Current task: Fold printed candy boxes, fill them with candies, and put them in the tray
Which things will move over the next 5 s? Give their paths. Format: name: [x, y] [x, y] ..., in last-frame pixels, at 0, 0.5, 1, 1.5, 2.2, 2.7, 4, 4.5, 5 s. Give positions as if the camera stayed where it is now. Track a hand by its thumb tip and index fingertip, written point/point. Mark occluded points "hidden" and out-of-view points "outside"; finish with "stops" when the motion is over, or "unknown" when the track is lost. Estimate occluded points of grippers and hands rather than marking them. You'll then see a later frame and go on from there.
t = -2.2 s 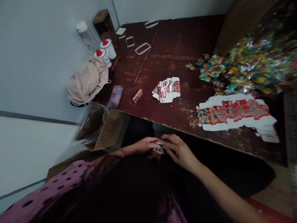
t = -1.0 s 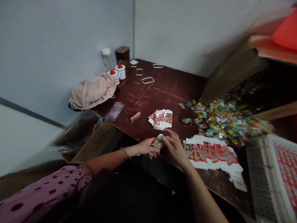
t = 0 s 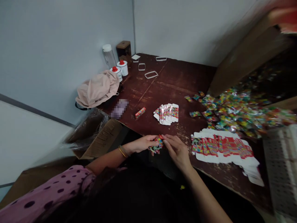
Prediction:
red printed candy box: [157, 144] [143, 113] stops
red printed candy box: hidden hidden [175, 110] [158, 142] [160, 147] [157, 171] [160, 149] [160, 136] [160, 142]
left hand: [162, 144]/[164, 142] [138, 115]/[137, 108] [142, 118]/[142, 110] [164, 139]/[165, 141] [169, 149]/[164, 146] [159, 167]/[159, 164] [161, 156]/[163, 153] [165, 141]/[165, 137] [163, 138]/[165, 142]
right hand: [164, 141]/[160, 136] [147, 114]/[147, 110] [175, 118]/[172, 115] [160, 148]/[156, 141] [167, 143]/[168, 140] [162, 164]/[160, 161] [177, 126]/[175, 122] [175, 129]/[173, 126] [166, 137]/[163, 139]

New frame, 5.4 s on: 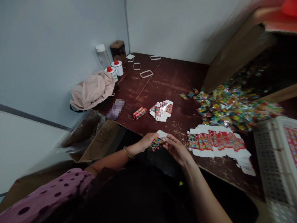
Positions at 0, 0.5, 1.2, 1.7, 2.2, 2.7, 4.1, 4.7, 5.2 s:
red printed candy box: [158, 142] [155, 141] [138, 111] stops
red printed candy box: hidden hidden hidden hidden hidden [168, 107] [159, 148] [158, 165] [154, 169]
left hand: [161, 133]/[164, 141] [159, 135]/[162, 139] [137, 116]/[135, 109] [141, 116]/[130, 106] [138, 112]/[138, 110] [139, 113]/[139, 107] [166, 152]/[164, 151] [161, 161]/[160, 156] [158, 162]/[161, 163]
right hand: [165, 137]/[164, 135] [161, 133]/[157, 132] [147, 112]/[147, 110] [168, 109]/[171, 105] [141, 112]/[144, 106] [170, 113]/[168, 111] [163, 144]/[160, 147] [168, 157]/[166, 159] [158, 159]/[155, 164]

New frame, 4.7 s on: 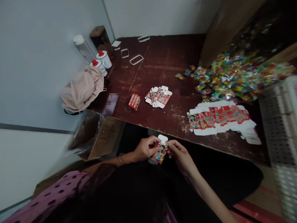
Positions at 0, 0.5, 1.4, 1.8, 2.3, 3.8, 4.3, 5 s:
red printed candy box: [159, 152] [156, 156] [153, 141] [159, 123] [157, 118] [153, 125] [150, 126] [140, 110]
left hand: [162, 148]/[161, 143] [159, 149]/[163, 149] [155, 144]/[154, 140] [161, 120]/[163, 122] [165, 124]/[163, 119] [158, 118]/[161, 121] [155, 125]/[158, 124] [141, 119]/[137, 108]
right hand: [168, 143]/[166, 145] [158, 146]/[156, 151] [160, 138]/[157, 136] [191, 84]/[191, 86] [163, 113]/[162, 112] [157, 119]/[154, 120] [155, 119]/[152, 118] [141, 104]/[144, 101]

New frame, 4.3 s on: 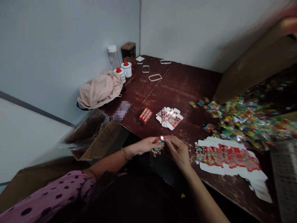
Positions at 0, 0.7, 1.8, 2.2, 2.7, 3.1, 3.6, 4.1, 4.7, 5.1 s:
red printed candy box: [158, 145] [150, 125] [150, 118] stops
red printed candy box: hidden hidden [165, 150] [167, 154] [160, 177] [155, 178] [149, 175] [163, 158] [164, 141] [166, 149]
left hand: [164, 147]/[165, 145] [149, 134]/[148, 122] [172, 157]/[172, 153] [175, 162]/[170, 162] [165, 172]/[163, 164] [160, 169]/[158, 164] [153, 177]/[158, 170] [163, 164]/[165, 157] [168, 146]/[168, 141] [172, 155]/[173, 149]
right hand: [166, 139]/[161, 138] [153, 120]/[155, 118] [167, 149]/[166, 147] [174, 153]/[172, 147] [170, 167]/[168, 169] [159, 172]/[157, 173] [156, 173]/[151, 167] [173, 147]/[169, 144] [176, 161]/[173, 152] [181, 146]/[178, 143]

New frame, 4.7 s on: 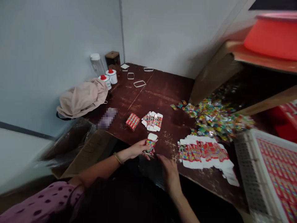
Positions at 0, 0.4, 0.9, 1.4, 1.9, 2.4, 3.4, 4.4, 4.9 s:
red printed candy box: [150, 144] [152, 152] [149, 152] [147, 145] [139, 123] stops
red printed candy box: hidden hidden hidden hidden [157, 119] [159, 119] [154, 157] [143, 184] [142, 186]
left hand: [153, 149]/[153, 144] [156, 157]/[158, 151] [153, 147]/[156, 150] [151, 150]/[153, 143] [134, 141]/[136, 133] [155, 157]/[156, 151] [161, 159]/[156, 157] [145, 172]/[148, 164] [143, 176]/[149, 175]
right hand: [161, 162]/[159, 154] [163, 147]/[161, 144] [155, 149]/[151, 147] [149, 147]/[148, 139] [154, 123]/[154, 118] [159, 123]/[158, 123] [158, 152]/[156, 147] [147, 169]/[149, 181] [148, 177]/[143, 174]

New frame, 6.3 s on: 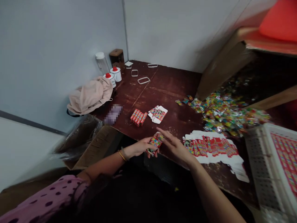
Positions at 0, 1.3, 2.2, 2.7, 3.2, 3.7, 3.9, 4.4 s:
red printed candy box: [155, 144] [152, 145] [146, 121] stops
red printed candy box: hidden hidden [159, 112] [163, 131] [157, 155] [159, 151] [157, 160] [158, 154]
left hand: [159, 149]/[160, 144] [155, 146]/[158, 145] [141, 139]/[140, 129] [155, 148]/[157, 144] [154, 146]/[159, 160] [165, 160]/[166, 157] [167, 167]/[164, 168] [163, 153]/[159, 149]
right hand: [163, 139]/[158, 129] [156, 141]/[153, 139] [152, 113]/[153, 110] [160, 138]/[167, 128] [163, 160]/[156, 150] [161, 154]/[161, 152] [161, 155]/[161, 159] [164, 152]/[168, 146]

